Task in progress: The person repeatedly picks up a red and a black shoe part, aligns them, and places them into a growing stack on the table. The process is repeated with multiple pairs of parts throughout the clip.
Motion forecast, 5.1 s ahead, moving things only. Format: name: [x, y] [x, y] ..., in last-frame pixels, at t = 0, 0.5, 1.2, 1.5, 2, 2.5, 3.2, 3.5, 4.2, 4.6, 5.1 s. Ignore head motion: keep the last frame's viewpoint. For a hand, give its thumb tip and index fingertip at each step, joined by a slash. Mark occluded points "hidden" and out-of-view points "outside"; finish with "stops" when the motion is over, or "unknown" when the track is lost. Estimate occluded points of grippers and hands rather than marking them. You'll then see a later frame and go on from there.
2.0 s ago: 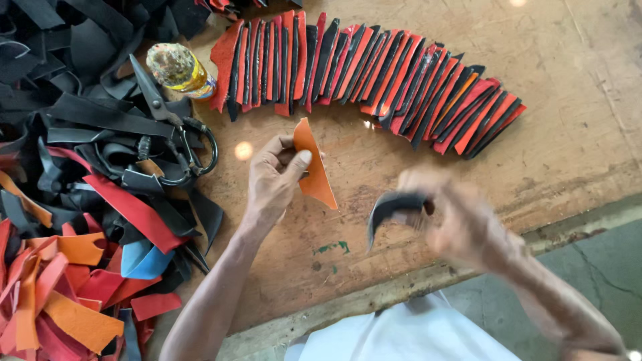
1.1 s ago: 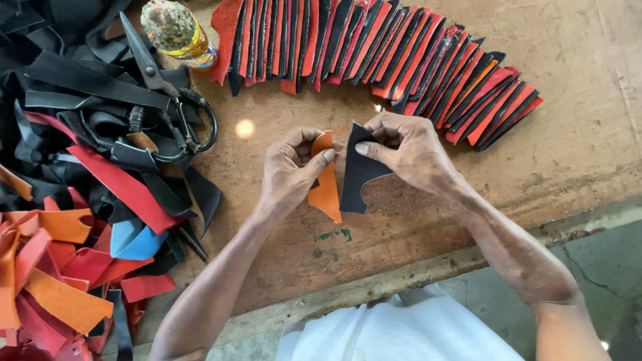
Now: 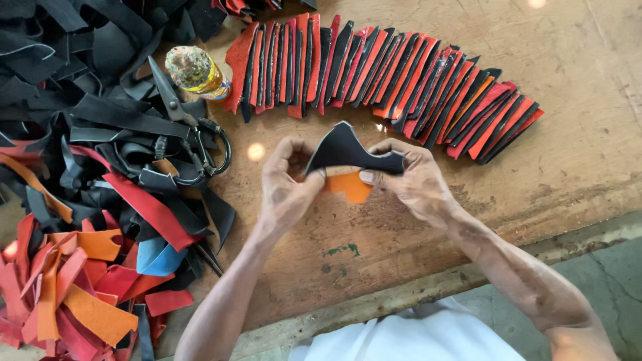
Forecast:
orange leather piece: [347, 186] [377, 161] [386, 183] [380, 186] [377, 188] [377, 192] [375, 199] [363, 192] [365, 201] [369, 196] [373, 204]
curved black leather piece: [344, 150] [334, 163] [350, 195] [353, 194] [352, 196] [350, 197] [349, 204] [340, 199] [339, 199] [344, 197] [338, 198]
left hand: [323, 169]/[318, 144] [344, 151]/[343, 135] [348, 156]/[354, 148] [350, 157]/[355, 149] [352, 161]/[354, 151] [348, 160]/[358, 156] [348, 165]/[356, 164] [345, 164]/[350, 154] [342, 168]/[344, 157] [343, 177]/[345, 160] [346, 181]/[352, 165]
right hand: [363, 182]/[362, 163] [399, 149]/[404, 132] [368, 156]/[368, 137] [365, 157]/[366, 141] [363, 159]/[364, 145] [362, 156]/[365, 149] [360, 159]/[365, 157] [358, 163]/[356, 150] [359, 171]/[359, 176] [359, 167]/[360, 171] [359, 173]/[352, 174]

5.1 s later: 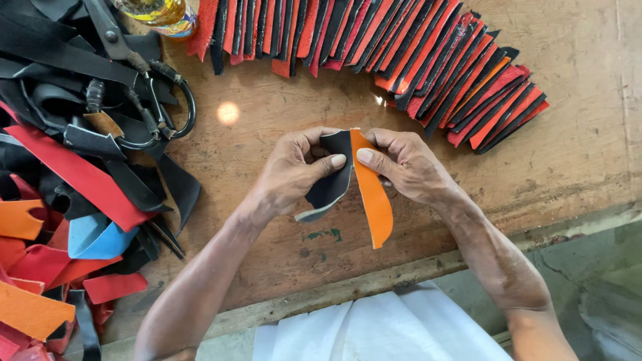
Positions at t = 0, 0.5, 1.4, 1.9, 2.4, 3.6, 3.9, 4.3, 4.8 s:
orange leather piece: [371, 189] [367, 190] [375, 176] [366, 177] [366, 174] [367, 164] [368, 163] [367, 161] [368, 154]
curved black leather piece: [332, 178] [333, 182] [330, 173] [332, 171] [335, 176] [334, 152] [334, 154] [335, 152] [335, 148]
left hand: [344, 161]/[350, 140] [345, 162]/[353, 138] [340, 161]/[347, 136] [341, 157]/[344, 138] [339, 150]/[348, 141] [340, 160]/[338, 145] stops
right hand: [361, 153]/[348, 151] [357, 156]/[355, 158] [361, 158]/[353, 166] [357, 158]/[347, 153] [362, 152]/[360, 156] [362, 160]/[358, 168] [365, 160]/[362, 171] [360, 162]/[354, 158] [360, 161]/[354, 155]

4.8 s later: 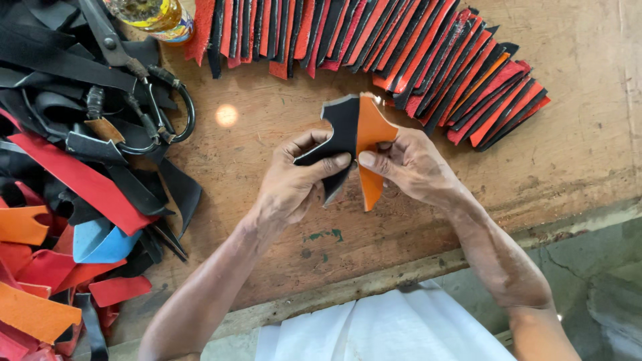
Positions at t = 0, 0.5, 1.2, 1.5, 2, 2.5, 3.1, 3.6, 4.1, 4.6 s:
orange leather piece: [372, 148] [371, 145] [371, 145] [372, 144] [370, 143] [371, 143] [371, 138] [369, 141] [368, 126] [360, 130]
curved black leather piece: [339, 142] [337, 142] [340, 144] [340, 146] [337, 142] [339, 144] [340, 135] [336, 139] [334, 127] [328, 132]
right hand: [365, 157]/[358, 150] [369, 154]/[363, 159] [365, 153]/[361, 156] [367, 157]/[362, 158] [369, 159]/[368, 174] [367, 160]/[361, 165] [366, 161]/[362, 160] [363, 166]/[359, 172] [364, 165]/[361, 165] [362, 163]/[355, 170]

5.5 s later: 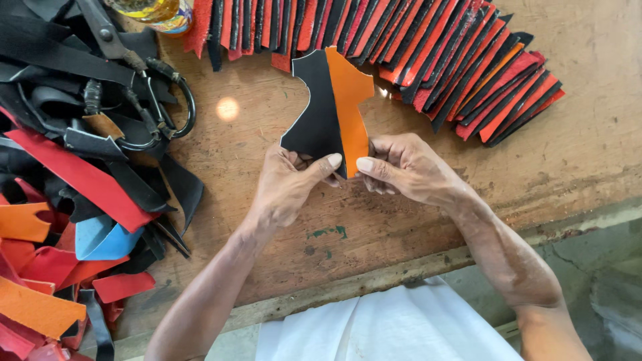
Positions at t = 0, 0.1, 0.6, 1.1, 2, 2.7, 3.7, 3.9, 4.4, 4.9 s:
left hand: [339, 159]/[340, 148] [338, 157]/[339, 151] [337, 158]/[340, 145] [340, 165]/[341, 157] [341, 173]/[344, 172] [340, 179]/[344, 168] [342, 186]/[342, 174] [340, 184]/[337, 173] [335, 167]/[338, 158] [342, 172]/[343, 154]
right hand: [361, 162]/[355, 171] [360, 161]/[354, 172] [356, 162]/[355, 171] [356, 165]/[353, 173] [357, 170]/[352, 178] [355, 179]/[346, 185] [353, 179]/[344, 176] [351, 178]/[347, 177] [351, 173]/[348, 176] [354, 164]/[351, 176]

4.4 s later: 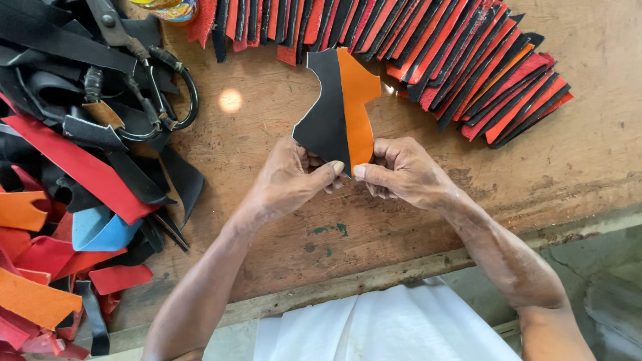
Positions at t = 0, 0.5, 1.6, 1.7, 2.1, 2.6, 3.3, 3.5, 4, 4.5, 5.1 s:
orange leather piece: [357, 110] [353, 106] [357, 131] [359, 135] [362, 145] [360, 166] [375, 145] [368, 141] outside outside outside
curved black leather piece: [326, 116] [324, 112] [328, 133] [330, 136] [335, 147] [334, 171] [353, 171] [345, 165] outside outside outside
left hand: [342, 165]/[344, 156] [349, 170]/[350, 152] [349, 163]/[345, 155] [349, 168]/[347, 156] [342, 138]/[340, 135] [344, 134]/[344, 134] [335, 126]/[342, 124] [335, 123]/[337, 115] [294, 98]/[289, 75] [313, 102]/[313, 80] [325, 108]/[327, 84]
right hand: [357, 172]/[353, 175] [360, 163]/[356, 175] [354, 161]/[354, 163] [358, 160]/[353, 158] [353, 156]/[361, 159] [351, 180]/[352, 142] [378, 186]/[391, 132] [376, 184]/[376, 146] outside outside outside

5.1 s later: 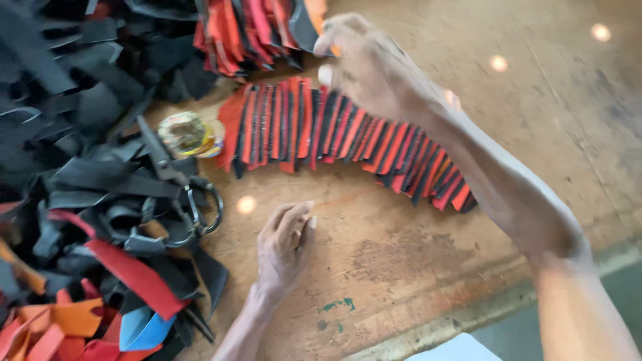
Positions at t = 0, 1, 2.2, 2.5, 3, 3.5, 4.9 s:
red rectangular leather piece: [500, 177] [500, 177] [435, 232] [404, 258] [367, 225] [345, 213] [347, 202]
black rectangular leather piece: [494, 191] [494, 191] [460, 221] [423, 243] [391, 293] [384, 212] [384, 206]
left hand: [312, 219]/[308, 204] [486, 198]/[501, 165] [456, 202]/[470, 199] [429, 234]/[438, 211] [374, 211]/[376, 208] [350, 222]/[350, 200] [364, 240]/[336, 185]
right hand: [332, 71]/[334, 47] [503, 201]/[529, 176] [494, 235]/[502, 232] [449, 257]/[452, 232] [409, 282]/[410, 282] [394, 241]/[394, 204] [377, 238]/[382, 199]

